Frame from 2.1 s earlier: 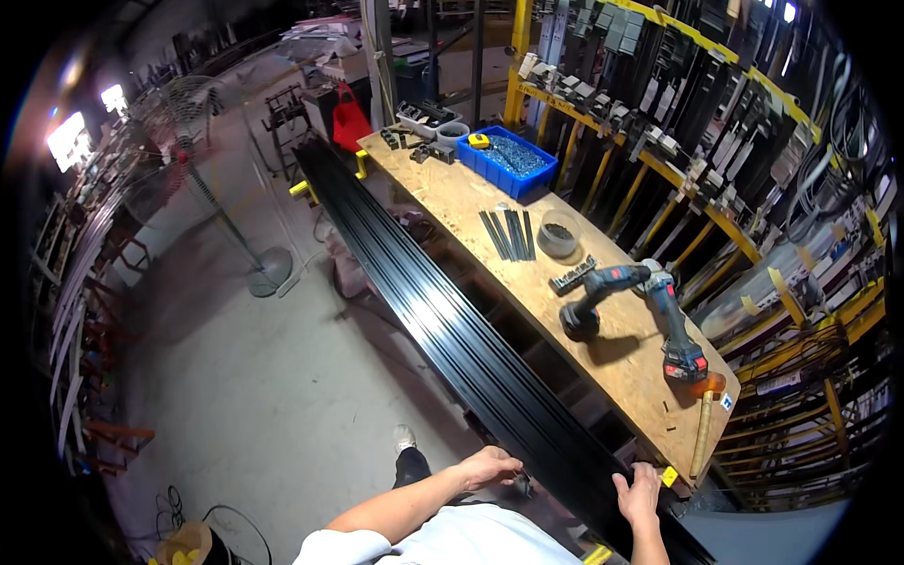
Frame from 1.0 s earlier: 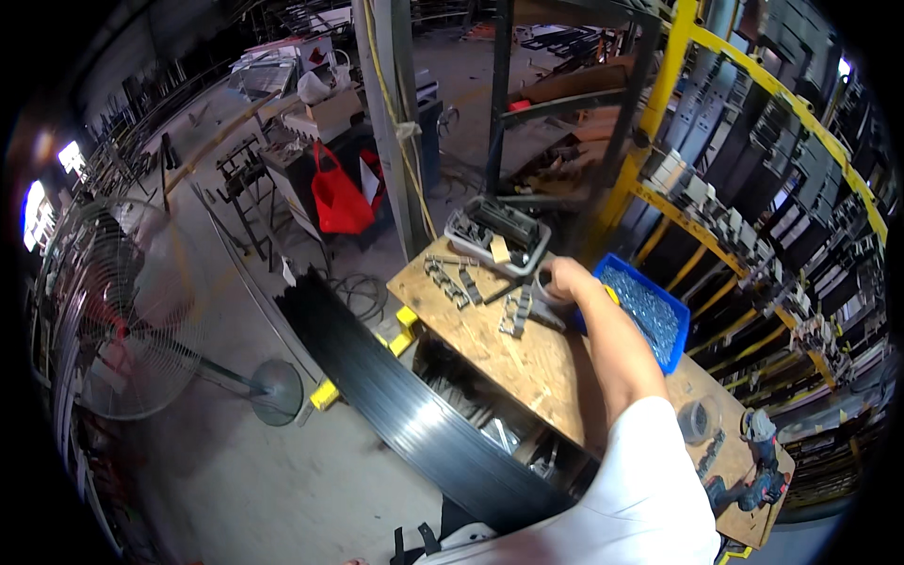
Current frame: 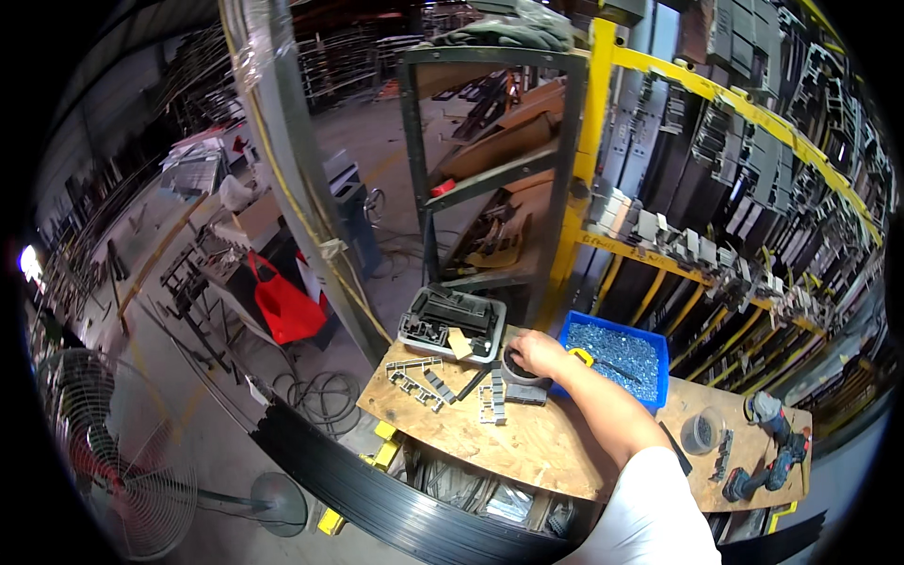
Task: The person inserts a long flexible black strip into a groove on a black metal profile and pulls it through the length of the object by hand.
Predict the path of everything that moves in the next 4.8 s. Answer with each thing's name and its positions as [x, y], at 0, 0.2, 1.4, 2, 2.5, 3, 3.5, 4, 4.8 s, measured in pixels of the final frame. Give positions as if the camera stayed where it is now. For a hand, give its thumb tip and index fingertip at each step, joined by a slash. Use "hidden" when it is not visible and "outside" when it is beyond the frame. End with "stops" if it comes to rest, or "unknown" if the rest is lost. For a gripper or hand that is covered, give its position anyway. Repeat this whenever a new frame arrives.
small black plastic clip: hidden hidden hidden hidden hidden hidden hidden [792, 549] [791, 527]
right hand: [514, 359]/[514, 352] [516, 358]/[519, 351] outside unknown

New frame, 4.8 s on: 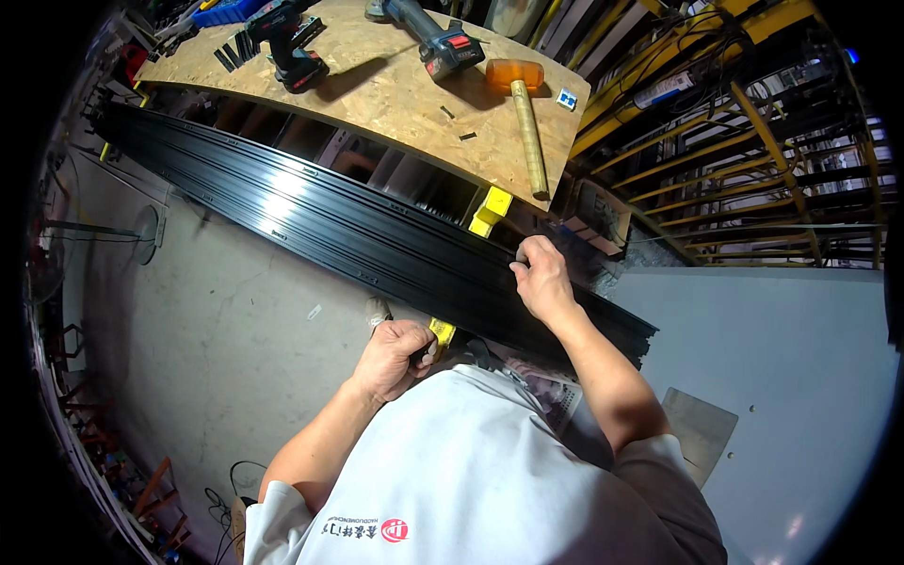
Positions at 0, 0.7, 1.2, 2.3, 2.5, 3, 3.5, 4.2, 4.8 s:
handful of small black clips: [420, 356] [434, 335] [445, 324] [451, 323] [455, 321] hidden hidden hidden hidden
left hand: [431, 332]/[426, 350] [449, 316]/[443, 330] [459, 302]/[453, 320] [465, 303]/[460, 319] [468, 305]/[464, 319] [484, 287]/[483, 289] [491, 285]/[502, 264] stops
right hand: [518, 268]/[522, 262] [520, 271]/[523, 264] [518, 271]/[521, 264] [514, 270]/[518, 263] [516, 268]/[518, 261] [517, 273]/[516, 264] [518, 288]/[516, 266] [519, 268]/[526, 260] [518, 267]/[527, 256]

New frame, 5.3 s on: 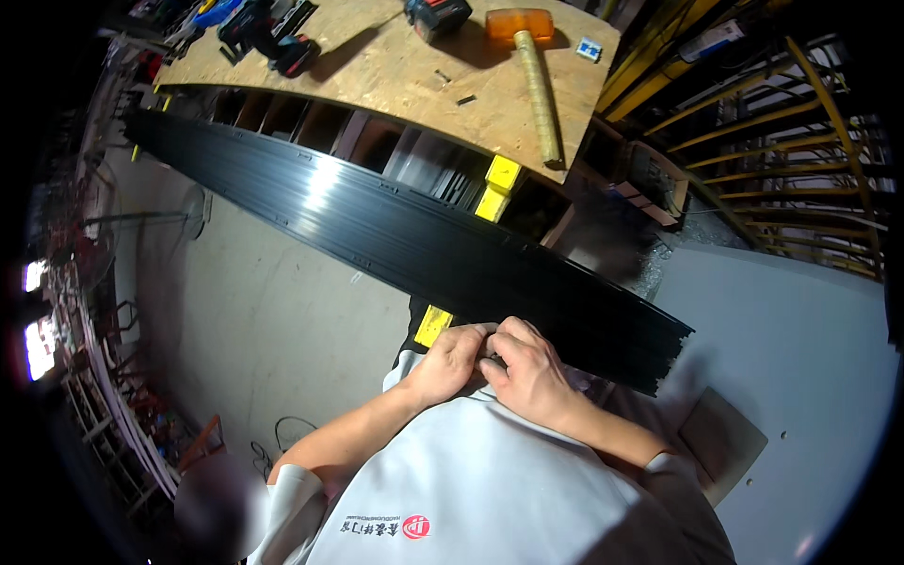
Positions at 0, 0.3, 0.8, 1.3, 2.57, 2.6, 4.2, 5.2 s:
long black metal profile: [346, 212] [346, 212] [346, 212] [346, 212] [346, 212] [346, 212] [296, 185] [326, 197]
handful of small black clips: hidden hidden [455, 360] [462, 334] hidden hidden hidden [434, 341]
left hand: [483, 328]/[502, 347] [484, 346]/[495, 365] [466, 339]/[470, 353] [476, 310]/[469, 327] [476, 309]/[468, 326] [476, 309]/[468, 326] [487, 304]/[482, 302] [447, 313]/[449, 342]
right hand: [489, 363]/[493, 353] [496, 373]/[505, 366] [506, 334]/[510, 337] [501, 318]/[506, 314] [504, 319]/[508, 315] [504, 319]/[508, 315] [690, 333]/[667, 323] [446, 358]/[453, 345]

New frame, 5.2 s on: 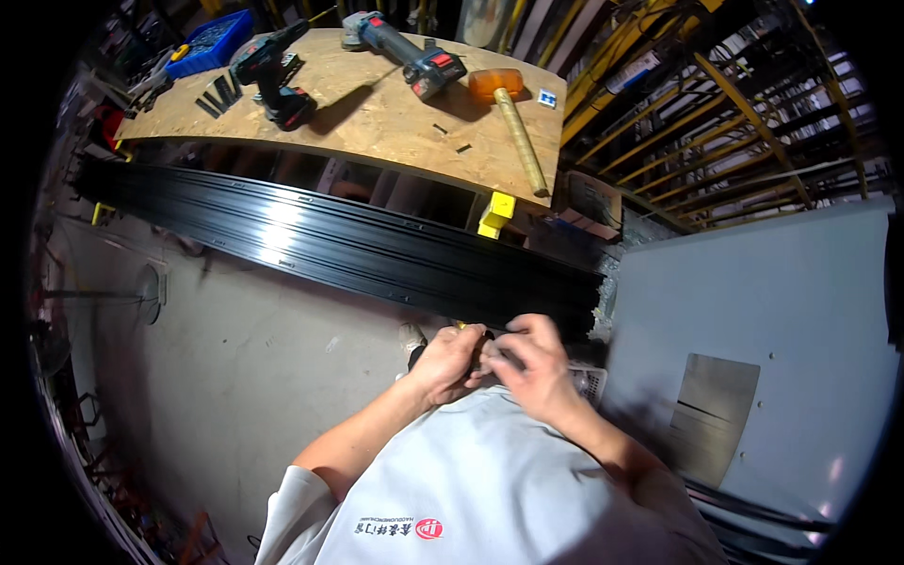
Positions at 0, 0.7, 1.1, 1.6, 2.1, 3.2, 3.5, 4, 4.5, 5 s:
handful of small black clips: [477, 355] [494, 347] [501, 334] [480, 319] [492, 309] [500, 337] [504, 344] [494, 356] hidden hidden
left hand: [482, 327]/[491, 351] [503, 318]/[514, 335] [517, 317]/[516, 330] [481, 288]/[498, 301] [501, 293]/[501, 305] [497, 301]/[512, 317] [507, 312]/[524, 327] [504, 332]/[508, 345] [500, 349]/[499, 369] [493, 328]/[490, 341]
right hand: [497, 362]/[500, 349] [525, 319]/[525, 319] [533, 316]/[537, 307] [524, 262]/[528, 257] [520, 262]/[524, 254] [510, 331]/[517, 319] [511, 344]/[513, 333] [520, 331]/[522, 332] [516, 351]/[518, 346] [509, 325]/[510, 321]

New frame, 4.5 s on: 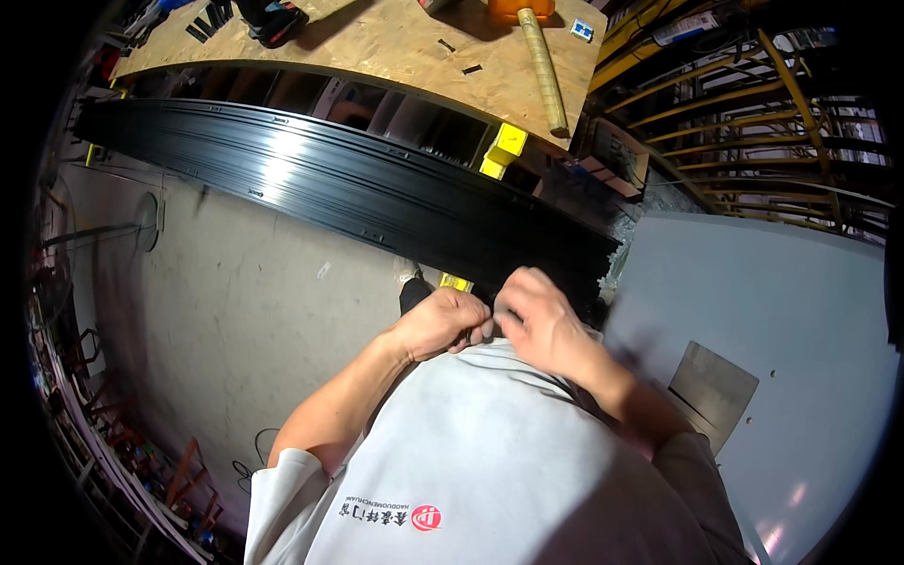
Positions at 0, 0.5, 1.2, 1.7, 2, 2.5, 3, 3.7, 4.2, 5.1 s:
handful of small black clips: hidden hidden hidden hidden [541, 322] [563, 306] hidden hidden hidden hidden
left hand: [487, 310]/[483, 333] [485, 282]/[479, 297] [487, 280]/[480, 294] [513, 275]/[526, 298] [554, 276]/[565, 298] [583, 280]/[581, 298] [579, 271]/[579, 282] [568, 264]/[571, 271] [570, 263]/[573, 270] [538, 262]/[540, 268]
right hand: [505, 317]/[508, 311] [504, 281]/[506, 278] [498, 280]/[514, 265] [517, 329]/[524, 312] [560, 319]/[567, 311] [597, 296]/[602, 292] [608, 267]/[615, 264] [598, 247]/[605, 236] [592, 244]/[588, 234] [580, 239]/[597, 252]

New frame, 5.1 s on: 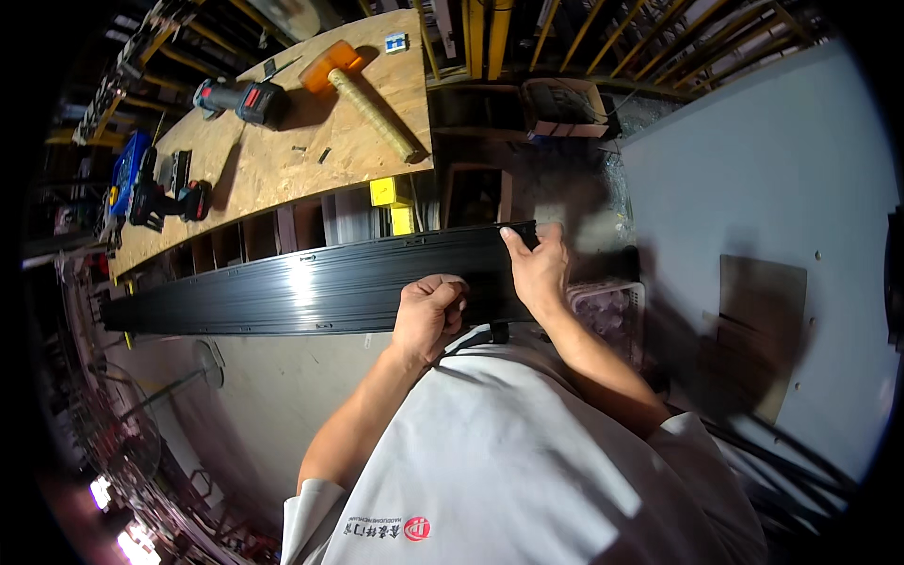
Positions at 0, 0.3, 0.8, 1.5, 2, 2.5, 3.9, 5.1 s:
left hand: [459, 284]/[463, 289] [452, 291]/[456, 295] [443, 287]/[445, 290] [425, 269]/[430, 274] [430, 269]/[434, 273] [457, 288]/[483, 300] [506, 316]/[513, 332] [511, 305]/[513, 319]
right hand: [505, 234]/[537, 234] [513, 226]/[538, 230] [518, 228]/[536, 231] [514, 237]/[526, 221] [528, 238]/[526, 220] [473, 336]/[481, 319] [533, 307]/[527, 302] [528, 306]/[531, 301]

